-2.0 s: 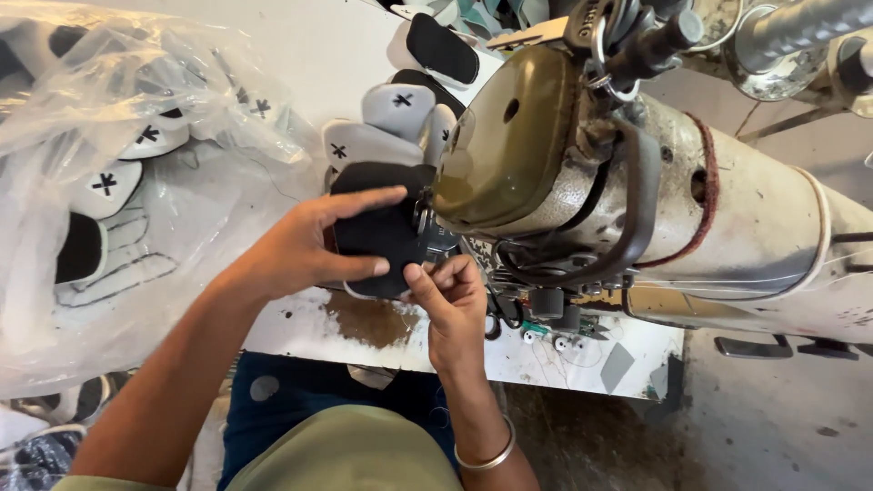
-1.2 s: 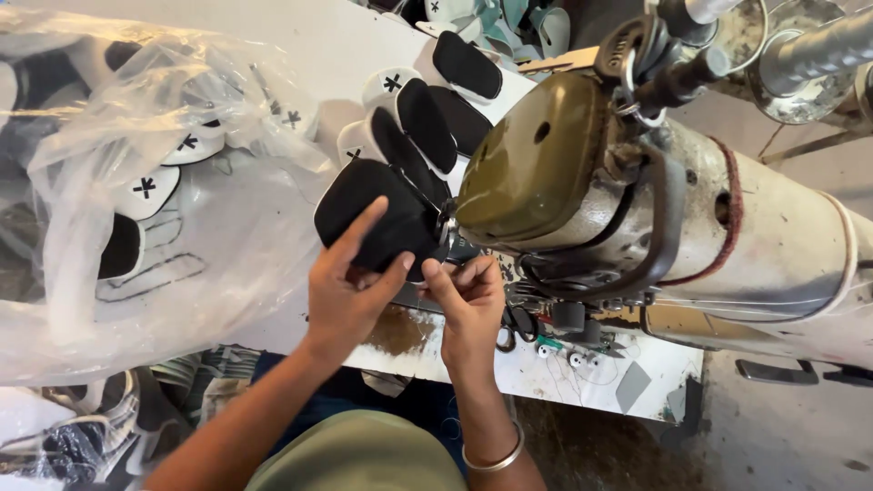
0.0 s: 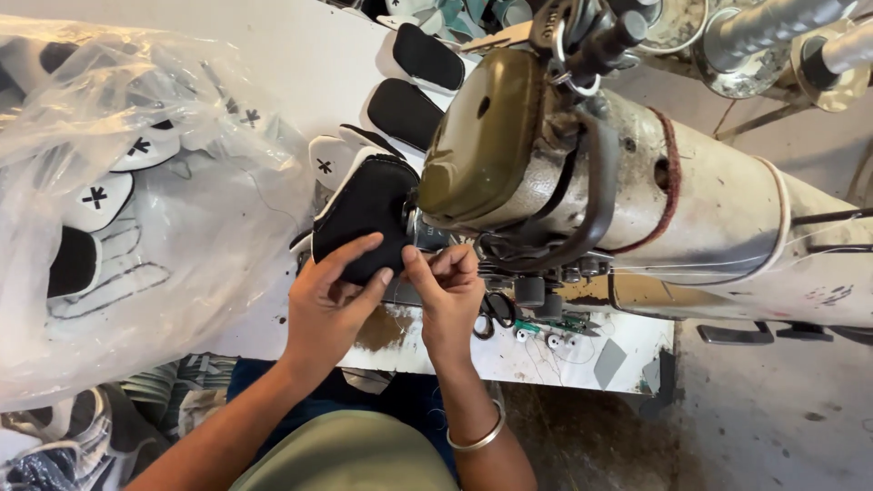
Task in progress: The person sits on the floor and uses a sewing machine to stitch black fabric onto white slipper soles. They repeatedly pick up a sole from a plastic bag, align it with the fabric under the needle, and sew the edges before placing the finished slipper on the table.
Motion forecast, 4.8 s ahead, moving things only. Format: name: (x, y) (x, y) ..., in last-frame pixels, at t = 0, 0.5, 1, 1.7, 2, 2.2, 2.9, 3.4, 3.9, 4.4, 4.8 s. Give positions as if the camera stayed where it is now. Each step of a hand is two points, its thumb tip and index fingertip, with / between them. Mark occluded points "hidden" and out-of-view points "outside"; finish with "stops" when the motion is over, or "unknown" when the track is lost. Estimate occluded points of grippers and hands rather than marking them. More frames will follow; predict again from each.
black and white slipper piece: (366, 218) (384, 177) (393, 171) (393, 171) (393, 171) (393, 171) (393, 171) (393, 171) (393, 171) hidden hidden
black and white slipper piece: hidden hidden hidden (348, 340) (351, 349) (363, 354) (374, 272) (372, 235) (368, 206) (351, 227) (357, 254)
left hand: (385, 277)/(375, 240) (384, 238)/(387, 197) (115, 264)/(81, 238) (327, 379)/(329, 356) (349, 367)/(366, 333) (375, 386)/(379, 337) (392, 297)/(379, 231) (379, 274)/(396, 206) (385, 252)/(398, 187) (331, 240)/(325, 216) (368, 308)/(365, 279)
right hand: (414, 254)/(439, 270) (662, 320)/(691, 338) (570, 324)/(587, 330) (388, 339)/(365, 329) (380, 382)/(376, 351) (403, 355)/(401, 330) (417, 264)/(439, 271) (405, 277)/(427, 280) (413, 259)/(437, 279) stops

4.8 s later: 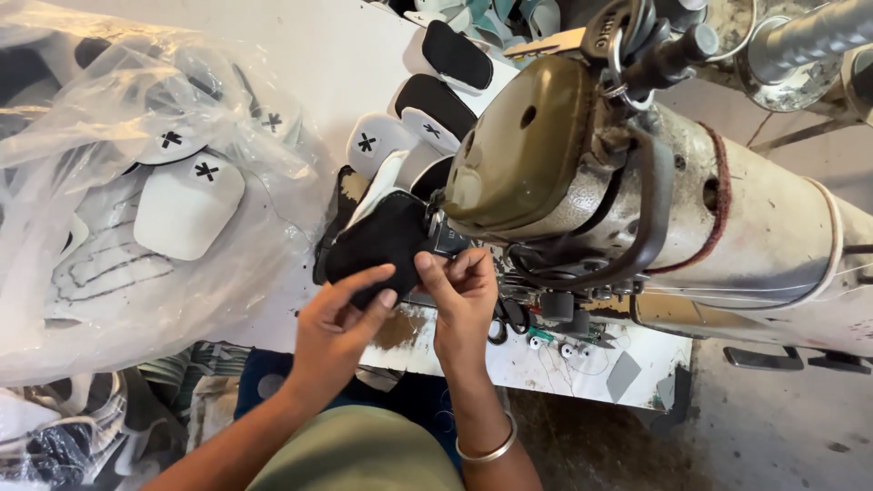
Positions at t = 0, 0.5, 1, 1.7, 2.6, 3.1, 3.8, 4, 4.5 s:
black and white slipper piece: (378, 245) (391, 219) (409, 189) (417, 180) (417, 180) (417, 180) (417, 180) hidden hidden
black and white slipper piece: (188, 206) (188, 206) (188, 206) (220, 246) (363, 325) (401, 299) (390, 237) (391, 224) (398, 199)
left hand: (387, 301)/(385, 271) (412, 275)/(406, 236) (409, 232)/(425, 206) (219, 299)/(198, 266) (371, 361)/(376, 315) (428, 345)/(425, 285) (392, 287)/(417, 214) (387, 270)/(416, 197) (392, 250)/(425, 170)
right hand: (432, 258)/(457, 273) (433, 258)/(456, 273) (669, 339)/(693, 360) (365, 349)/(370, 317) (398, 358)/(388, 340) (442, 275)/(446, 272) (428, 268)/(453, 279) (425, 267)/(448, 275) (428, 256)/(454, 275)

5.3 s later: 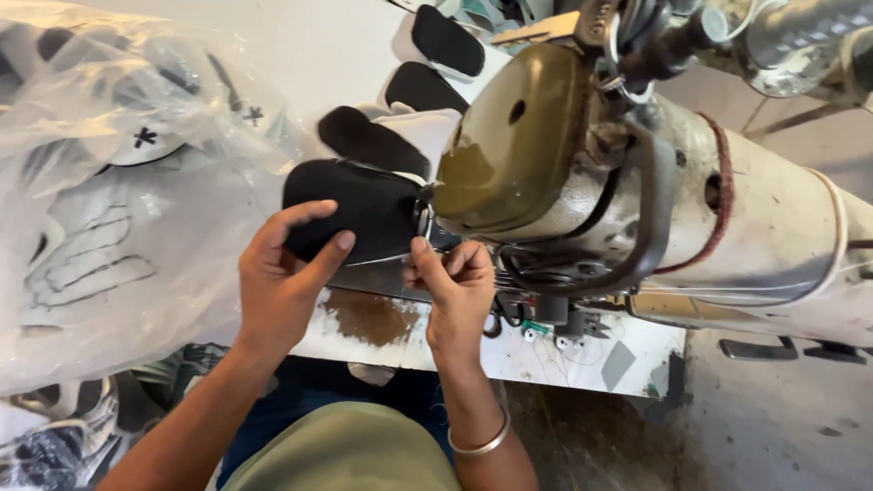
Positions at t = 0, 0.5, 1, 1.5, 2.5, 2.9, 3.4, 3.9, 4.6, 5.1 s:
black and white slipper piece: (352, 211) (373, 228) (383, 180) (390, 169) stops
black and white slipper piece: hidden hidden hidden hidden (209, 256) (231, 277) (308, 349) (329, 362) (379, 344) (375, 244)
clear plastic bag of slipper pieces: (130, 194) (130, 194) (130, 194) outside outside (79, 189) stops
left hand: (345, 239)/(332, 210) (397, 288)/(390, 254) (400, 236)/(395, 194) outside outside outside (288, 337)/(299, 299) (322, 368)/(313, 322) (399, 397)/(406, 335) (399, 293)/(393, 217)
right hand: (425, 244)/(455, 268) (426, 255)/(454, 273) (708, 326)/(735, 358) (605, 325)/(616, 321) (218, 297)/(260, 212) (265, 299)/(285, 258) (352, 374)/(340, 350) (379, 381)/(362, 387) (430, 330)/(423, 316) (423, 256)/(449, 258)

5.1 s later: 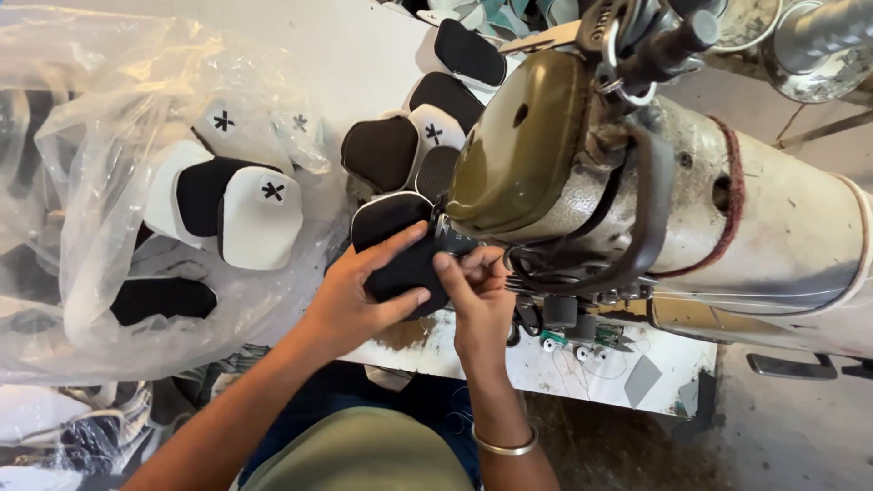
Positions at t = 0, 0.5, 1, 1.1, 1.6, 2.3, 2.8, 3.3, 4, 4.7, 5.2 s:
black and white slipper piece: (400, 250) (403, 225) (399, 200) (386, 196) (382, 222) (394, 244) (409, 193) (424, 179) stops
black and white slipper piece: (259, 218) (259, 218) (259, 218) (259, 218) (259, 218) (259, 218) (259, 218) (256, 220) (376, 290) (374, 331) (384, 347)
left hand: (422, 296)/(417, 225) (409, 271)/(429, 199) (415, 245)/(423, 173) (417, 252)/(408, 181) (375, 240)/(361, 206) (413, 298)/(408, 264) (419, 243)/(420, 211) (287, 244)/(239, 211) (344, 362)/(346, 328) (326, 362)/(346, 327) (383, 384)/(395, 349)
right hand: (444, 262)/(469, 265) (435, 273)/(457, 279) (441, 256)/(462, 282) (446, 257)/(464, 281) (443, 255)/(475, 279) (449, 260)/(476, 279) (729, 334)/(769, 368) (727, 355)/(755, 371) (380, 359)/(370, 330) (394, 381)/(391, 360) (408, 380)/(411, 354)

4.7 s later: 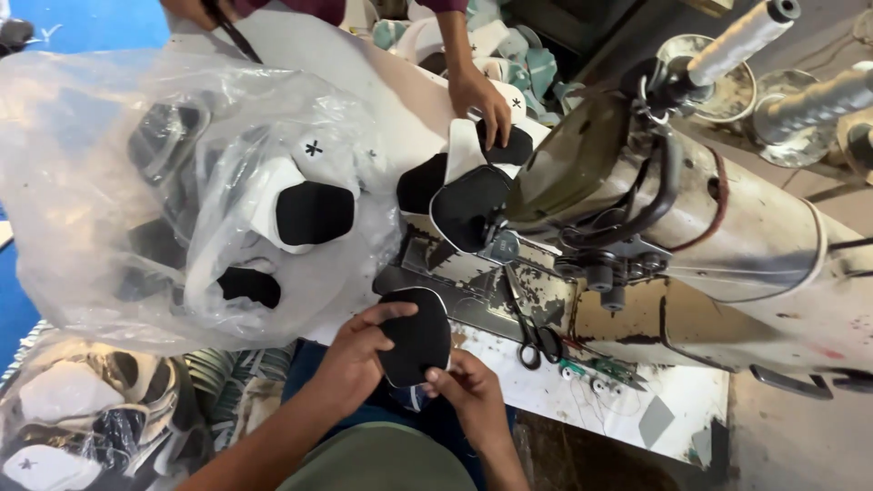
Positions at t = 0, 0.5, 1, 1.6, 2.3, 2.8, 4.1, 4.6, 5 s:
black and white slipper piece: (413, 336) (426, 349) (422, 332) (453, 304) (456, 261) (460, 241) (445, 229) (447, 257) (449, 248)
left hand: (387, 340)/(405, 313) (432, 364)/(442, 339) (429, 356)/(437, 324) (476, 336)/(476, 291) (471, 288)/(474, 242) (465, 268)/(476, 222) (435, 247)/(431, 224) (451, 298)/(449, 284) (456, 291)/(456, 273)
right hand: (433, 374)/(430, 358) (449, 370)/(452, 348) (449, 377)/(462, 349) (486, 295)/(484, 288) (488, 272)/(508, 283) (479, 279)/(497, 285) (490, 260)/(510, 283) stops

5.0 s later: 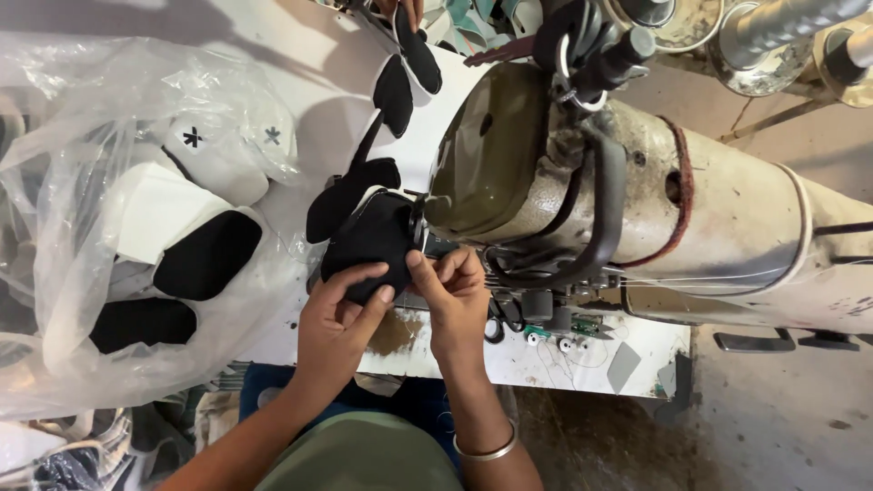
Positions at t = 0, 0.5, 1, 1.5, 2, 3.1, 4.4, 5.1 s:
black and white slipper piece: (368, 245) (377, 219) (405, 190) (376, 203) stops
black and white slipper piece: (207, 255) (207, 255) (207, 255) (181, 275) (310, 361) (326, 366) (323, 392) (379, 325)
left hand: (386, 294)/(385, 272) (403, 265)/(398, 232) (403, 239)/(408, 197) (193, 292)/(133, 262) (313, 378)/(303, 334) (315, 398)/(351, 367) (336, 410)/(347, 381) (406, 363)/(408, 310)
right hand: (419, 257)/(445, 278) (461, 280)/(472, 267) (659, 319)/(698, 338) (397, 363)/(415, 333) (373, 374)/(384, 338) (372, 371)/(381, 361) (371, 411)/(396, 392) (423, 302)/(419, 291)

